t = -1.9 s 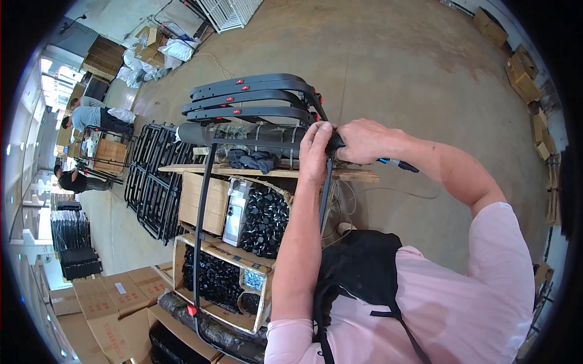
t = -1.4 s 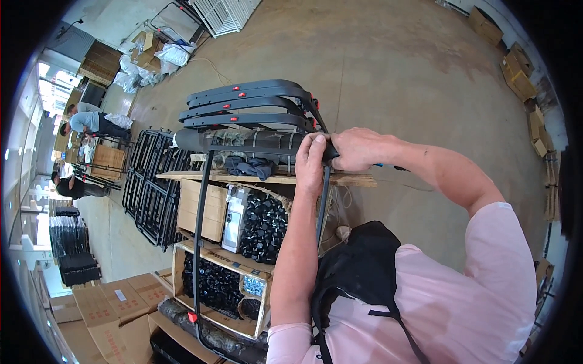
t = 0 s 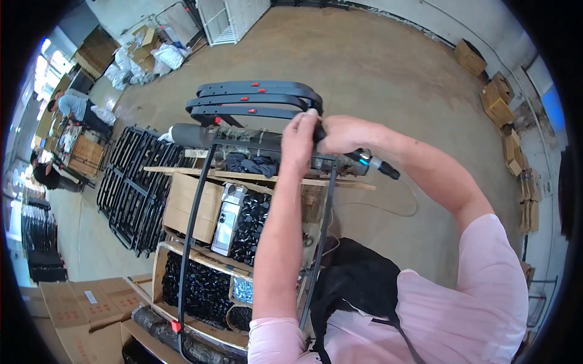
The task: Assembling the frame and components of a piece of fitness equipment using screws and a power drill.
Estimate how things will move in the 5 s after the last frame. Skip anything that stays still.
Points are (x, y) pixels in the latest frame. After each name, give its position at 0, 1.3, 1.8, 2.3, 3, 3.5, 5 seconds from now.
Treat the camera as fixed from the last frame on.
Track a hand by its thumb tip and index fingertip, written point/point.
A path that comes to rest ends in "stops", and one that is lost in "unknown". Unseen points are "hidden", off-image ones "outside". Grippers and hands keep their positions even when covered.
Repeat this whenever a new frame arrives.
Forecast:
black pneumatic drill: (320, 133) (192, 127) (196, 130) (176, 132) (224, 336) (222, 331) (220, 330)
left hand: (309, 113)/(319, 122) (182, 119)/(192, 119) (186, 121)/(195, 121) (168, 145)/(178, 147) (211, 334)/(222, 334) (208, 329)/(219, 330) (208, 325)/(214, 331)
right hand: (324, 151)/(333, 149) (199, 135)/(208, 133) (207, 139)/(211, 139) (188, 140)/(192, 137) (240, 335)/(219, 330) (237, 333)/(217, 325) (233, 332)/(219, 328)

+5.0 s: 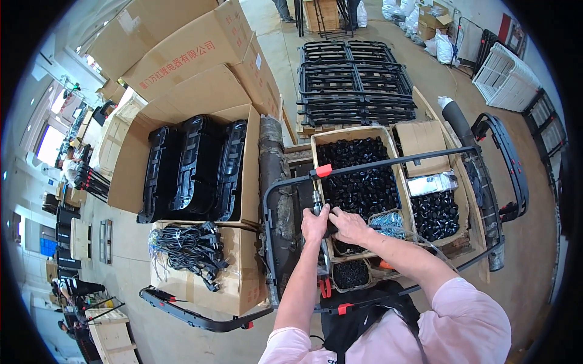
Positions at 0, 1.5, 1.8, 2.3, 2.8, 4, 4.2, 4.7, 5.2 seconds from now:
black pneumatic drill: (327, 221) (339, 222) (340, 220) (339, 216) (338, 214) (348, 265) (354, 323) (347, 337) (345, 334)
left hand: (327, 206)/(313, 214) (338, 206)/(323, 213) (338, 205)/(322, 211) (338, 201)/(321, 206) (339, 200)/(323, 204) (347, 256)/(338, 258) (348, 311)/(344, 310) (342, 323)/(340, 326) (339, 320)/(336, 320)
right hand: (336, 235)/(333, 219) (346, 236)/(348, 215) (347, 234)/(349, 213) (346, 231)/(346, 205) (346, 229)/(343, 211) (359, 287)/(358, 267) (363, 331)/(357, 315) (353, 346)/(351, 330) (348, 345)/(349, 328)

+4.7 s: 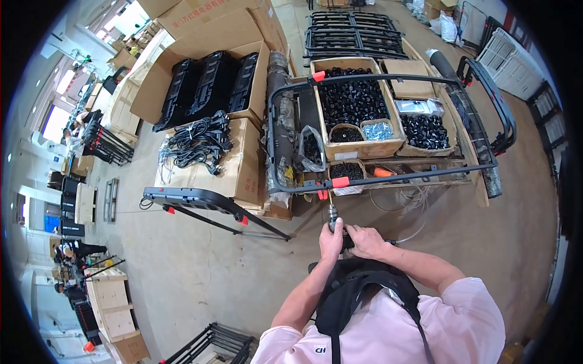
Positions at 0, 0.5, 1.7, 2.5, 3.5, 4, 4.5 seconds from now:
black pneumatic drill: (344, 238) (342, 236) (339, 230) (343, 236) (350, 230) (350, 228) (348, 233)
left hand: (339, 219)/(338, 228) (337, 216)/(333, 223) (335, 209)/(330, 216) (338, 218)/(335, 227) (345, 212)/(340, 220) (345, 208)/(340, 216) (346, 213)/(341, 221)
right hand: (351, 250)/(349, 228) (346, 248)/(347, 226) (343, 242)/(343, 226) (347, 250)/(348, 234) (353, 244)/(356, 223) (354, 240)/(355, 224) (354, 245)/(353, 230)

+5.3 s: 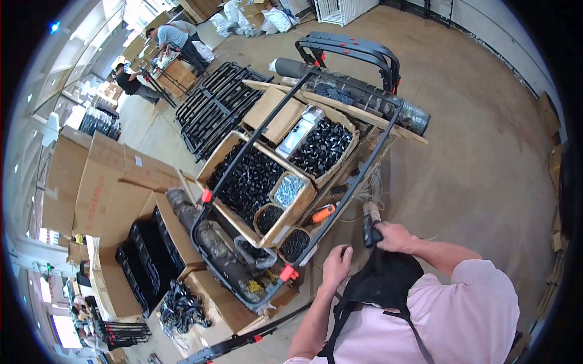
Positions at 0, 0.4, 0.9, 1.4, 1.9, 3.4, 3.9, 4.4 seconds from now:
black pneumatic drill: (371, 230) (374, 156) (378, 162) stops
black knob screw: hidden hidden (309, 166) (302, 145) (298, 98) (303, 78) stops
black knob screw: hidden hidden hidden (316, 162) (359, 141) (401, 114) stops
left hand: (350, 249)/(347, 247) (325, 168)/(322, 166) (313, 162)/(308, 164) (304, 140)/(303, 140) (302, 95)/(300, 94) (308, 76)/(307, 73) stops
right hand: (380, 245)/(378, 229) (379, 172)/(382, 159) (387, 177)/(385, 174) (321, 166)/(320, 167) (361, 143)/(358, 141) (405, 120)/(401, 112) (401, 112)/(406, 112) (401, 117)/(406, 108)

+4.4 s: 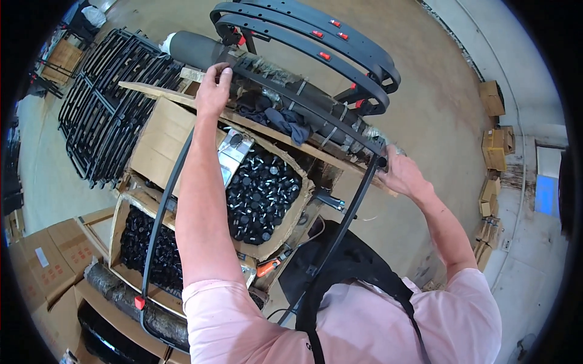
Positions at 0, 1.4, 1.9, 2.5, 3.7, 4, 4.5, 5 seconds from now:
black knob screw: (383, 163) (381, 161) (379, 159) (370, 160) hidden hidden hidden hidden
left hand: (224, 72)/(225, 65) (224, 70)/(220, 60) (228, 75)/(205, 63) (181, 86)/(164, 94) (167, 340)/(165, 337) outside outside outside
right hand: (379, 167)/(387, 152) (394, 167)/(394, 164) (380, 166)/(388, 162) (378, 170)/(386, 163) (369, 134)/(378, 131) (370, 129)/(378, 124) (315, 217)/(323, 206) outside

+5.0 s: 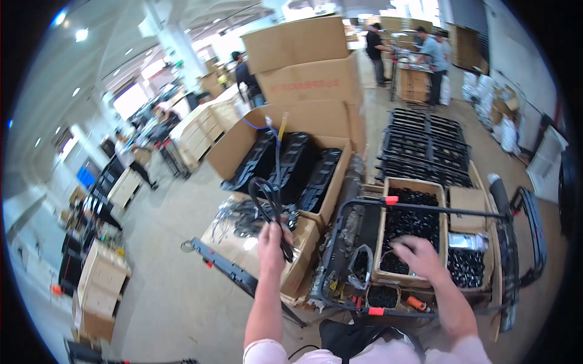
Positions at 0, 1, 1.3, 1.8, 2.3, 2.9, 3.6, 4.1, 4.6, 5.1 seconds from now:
black power cord with colored wire ends: (273, 214) (411, 283) (448, 297) (417, 328) (370, 344) (347, 338) (348, 334) (346, 333) (343, 333) (339, 323)
left hand: (275, 224)/(284, 222) (401, 297)/(399, 310) (380, 302)/(378, 291) (391, 301)/(404, 300) (353, 320)/(361, 320) (338, 313)/(343, 317) (338, 312)/(344, 316) (337, 312)/(340, 317) (336, 314)/(338, 319) (319, 322)/(323, 321)
right hand: (398, 246)/(395, 244) (462, 195)/(458, 201) (456, 261)/(450, 277) (422, 332)/(416, 344) (371, 349)/(375, 347) (347, 341)/(351, 341) (348, 340)/(351, 340) (345, 338)/(349, 338) (341, 339)/(345, 338) (337, 328)/(338, 333)

